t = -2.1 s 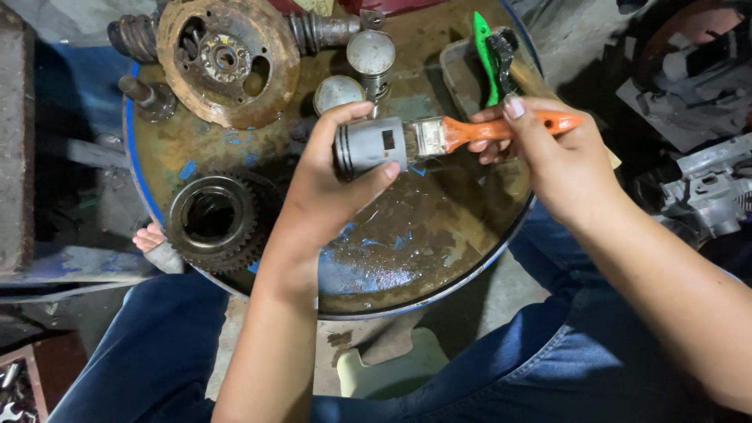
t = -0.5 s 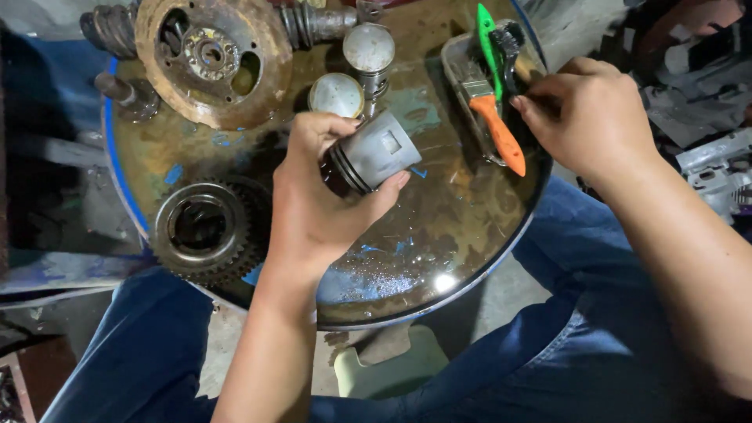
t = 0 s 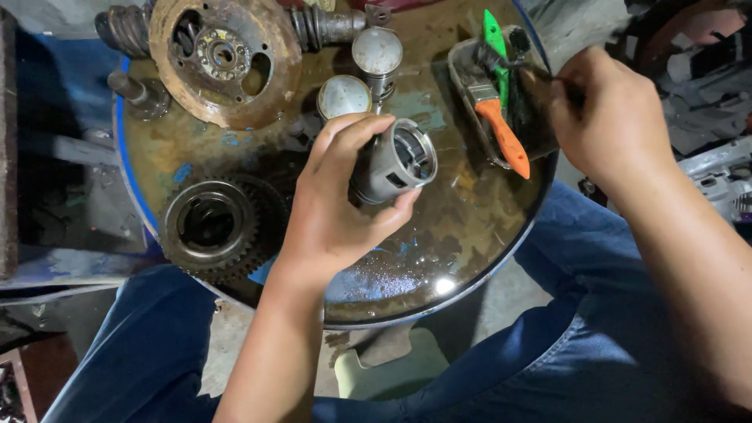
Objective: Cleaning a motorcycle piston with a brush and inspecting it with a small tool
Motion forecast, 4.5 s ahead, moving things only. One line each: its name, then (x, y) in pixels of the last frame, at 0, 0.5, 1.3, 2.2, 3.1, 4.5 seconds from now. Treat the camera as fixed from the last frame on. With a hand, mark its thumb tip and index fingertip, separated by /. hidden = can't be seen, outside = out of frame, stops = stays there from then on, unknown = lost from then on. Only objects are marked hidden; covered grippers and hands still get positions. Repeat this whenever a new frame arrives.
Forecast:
grey piston with rectangular skirt ports: (395, 161) (400, 175) (392, 172) (396, 170) (388, 166) (366, 187)
small black wire brush: (531, 75) (547, 47) (515, 87) (502, 118) (510, 120) (509, 126)
left hand: (411, 192)/(389, 122) (406, 203)/(399, 133) (400, 195)/(388, 137) (398, 194)/(411, 134) (418, 189)/(397, 134) (410, 209)/(369, 151)
right hand: (559, 90)/(570, 83) (582, 82)/(568, 77) (541, 107)/(535, 83) (539, 121)/(533, 92) (551, 114)/(548, 103) (556, 113)/(549, 108)

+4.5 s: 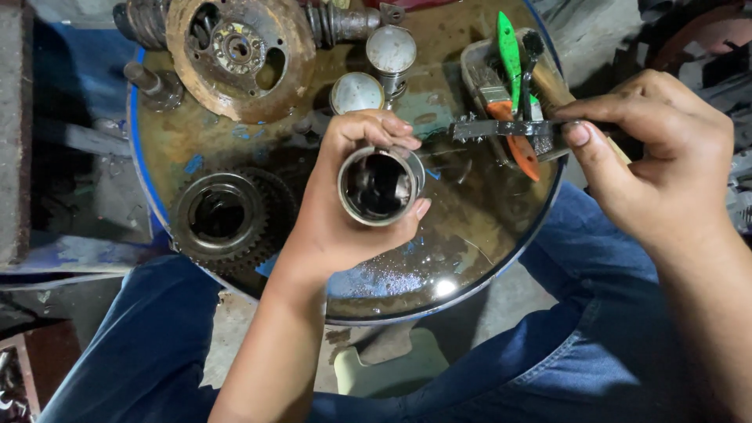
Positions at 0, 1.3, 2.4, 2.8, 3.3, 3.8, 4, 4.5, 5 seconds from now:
grey piston with rectangular skirt ports: (381, 184) (407, 167) (402, 164) (414, 180) stops
small black wire brush: (523, 128) (526, 125) (505, 145) (457, 187) (445, 193) (449, 186) (440, 186) (448, 182) (437, 184)
left hand: (423, 207)/(385, 148) (422, 192)/(414, 130) (410, 170)/(409, 124) (418, 188)/(428, 145) (409, 187)/(423, 137) (412, 200)/(427, 138) (412, 193)/(420, 136) (410, 194)/(422, 134) (405, 192)/(427, 138)
right hand: (571, 117)/(564, 112) (576, 115)/(570, 109) (549, 136)/(549, 133) (477, 195)/(493, 185) (455, 188)/(475, 176) (461, 174)/(486, 170) (451, 182)/(478, 177) (467, 165)/(491, 166) (444, 179)/(460, 179)

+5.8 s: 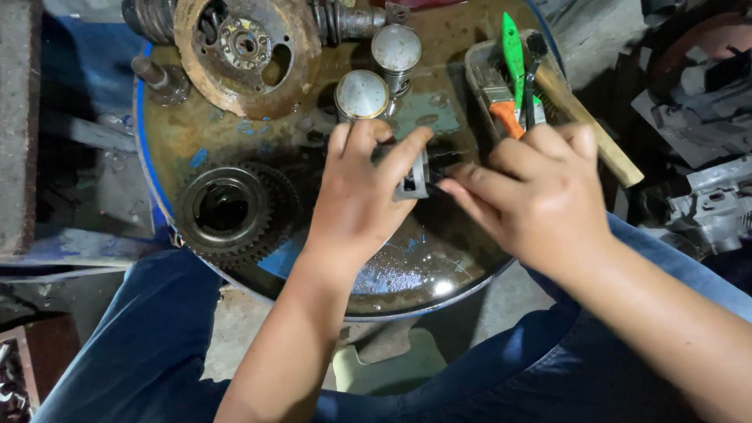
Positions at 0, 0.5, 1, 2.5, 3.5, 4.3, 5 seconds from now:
grey piston with rectangular skirt ports: (411, 175) (420, 163) (431, 180) (427, 185) (433, 188) (429, 185) (422, 184)
small black wire brush: (435, 186) (457, 169) (466, 179) stops
left hand: (415, 183)/(425, 132) (398, 192)/(424, 119) (428, 210)/(437, 138) (429, 213)/(431, 145) (436, 220)/(440, 149) (431, 221)/(435, 146) (426, 217)/(427, 146)
right hand: (441, 179)/(464, 177) (468, 156)/(498, 157) (473, 160)/(510, 173) (476, 152)/(521, 184) (491, 155)/(522, 182) (497, 150)/(530, 179) (494, 149)/(522, 178)

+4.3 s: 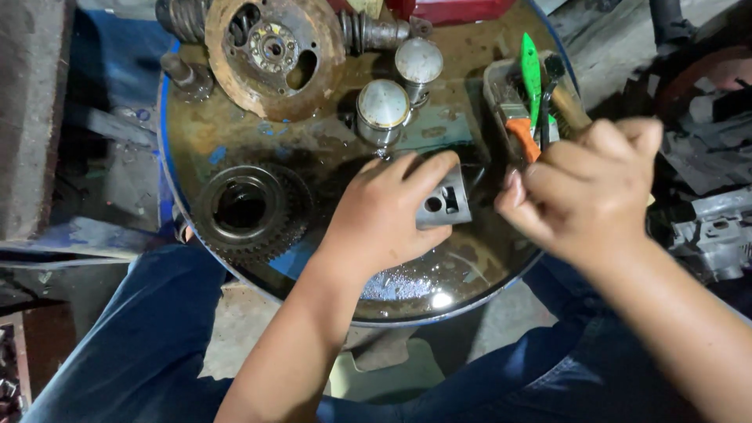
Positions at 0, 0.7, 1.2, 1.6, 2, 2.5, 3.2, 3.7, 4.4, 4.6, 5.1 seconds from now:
grey piston with rectangular skirt ports: (443, 197) (437, 196) (437, 193) (444, 198) (440, 196) (447, 199) (448, 201) (450, 204) (454, 208) (454, 205) (457, 210)
small black wire brush: (485, 196) (482, 197) (497, 189) (487, 201) (479, 196) (491, 196) (495, 195) (492, 205) (496, 202) (502, 201) (511, 218)
left hand: (443, 232)/(452, 159) (438, 228)/(444, 159) (441, 225)/(443, 152) (445, 231)/(451, 158) (442, 227)/(449, 156) (448, 229)/(457, 156) (453, 233)/(463, 155) (454, 235)/(467, 157) (459, 237)/(474, 163) (458, 237)/(471, 158) (465, 241)/(479, 162)
right hand: (514, 167)/(545, 197) (510, 165)/(537, 196) (544, 144)/(569, 178) (516, 166)/(544, 192) (498, 168)/(530, 203) (523, 157)/(549, 190) (522, 164)/(549, 185) (516, 183)/(554, 205) (522, 175)/(552, 197) (534, 162)/(579, 201) (552, 195)/(600, 221)

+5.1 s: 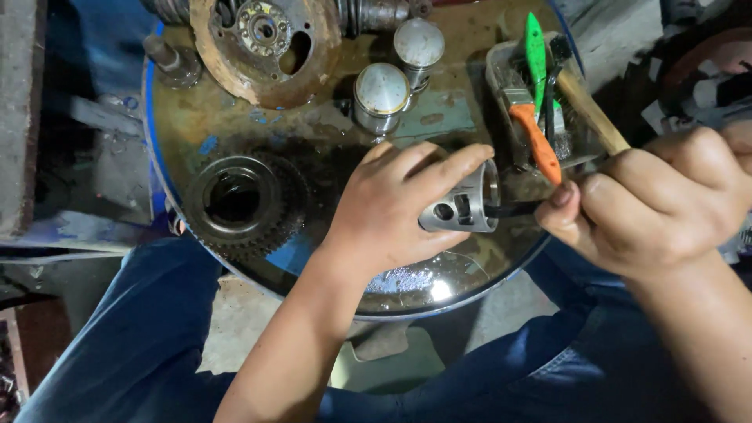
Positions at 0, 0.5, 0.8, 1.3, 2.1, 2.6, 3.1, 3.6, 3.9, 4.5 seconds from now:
grey piston with rectangular skirt ports: (459, 201) (434, 187) (444, 199) (441, 186) (446, 186) (441, 189) (445, 190) (440, 189) (435, 189) (449, 194)
small black wire brush: (516, 209) (546, 186) (497, 214) (504, 192) (501, 187) (491, 191) (493, 190) (493, 190) (480, 194) (488, 196)
left hand: (467, 233)/(483, 151) (442, 210)/(451, 141) (449, 226)/(466, 148) (446, 216)/(456, 142) (450, 219)/(458, 144) (448, 223)/(453, 145) (446, 218)/(456, 144) (446, 222)/(454, 145) (445, 220)/(452, 145) (453, 222)/(459, 145)
right hand: (560, 185)/(609, 212) (649, 147)/(675, 203) (542, 184)/(590, 212) (553, 159)/(594, 184) (535, 151)/(575, 175) (529, 153)/(560, 179) (533, 146)/(566, 174) (528, 150)/(561, 179) (508, 157)/(546, 188) (526, 164)/(558, 186)

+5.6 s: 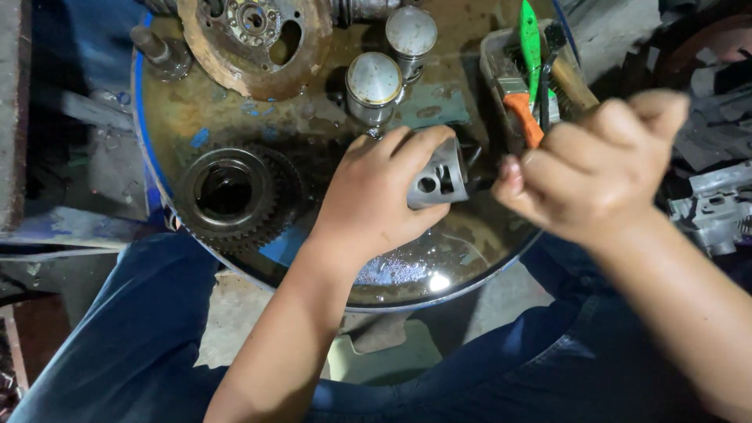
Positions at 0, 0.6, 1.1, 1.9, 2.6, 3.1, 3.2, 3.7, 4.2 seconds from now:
small black wire brush: (482, 184) (488, 182) (479, 184) (492, 181) (491, 179) (482, 184) (471, 184) (495, 174) (471, 184)
right hand: (517, 153)/(558, 175) (524, 143)/(562, 168) (510, 148)/(555, 178) (531, 145)/(570, 172) (529, 145)/(570, 174) (514, 154)/(558, 180) (497, 160)/(543, 188) (530, 141)/(581, 172) (500, 162)/(541, 179)

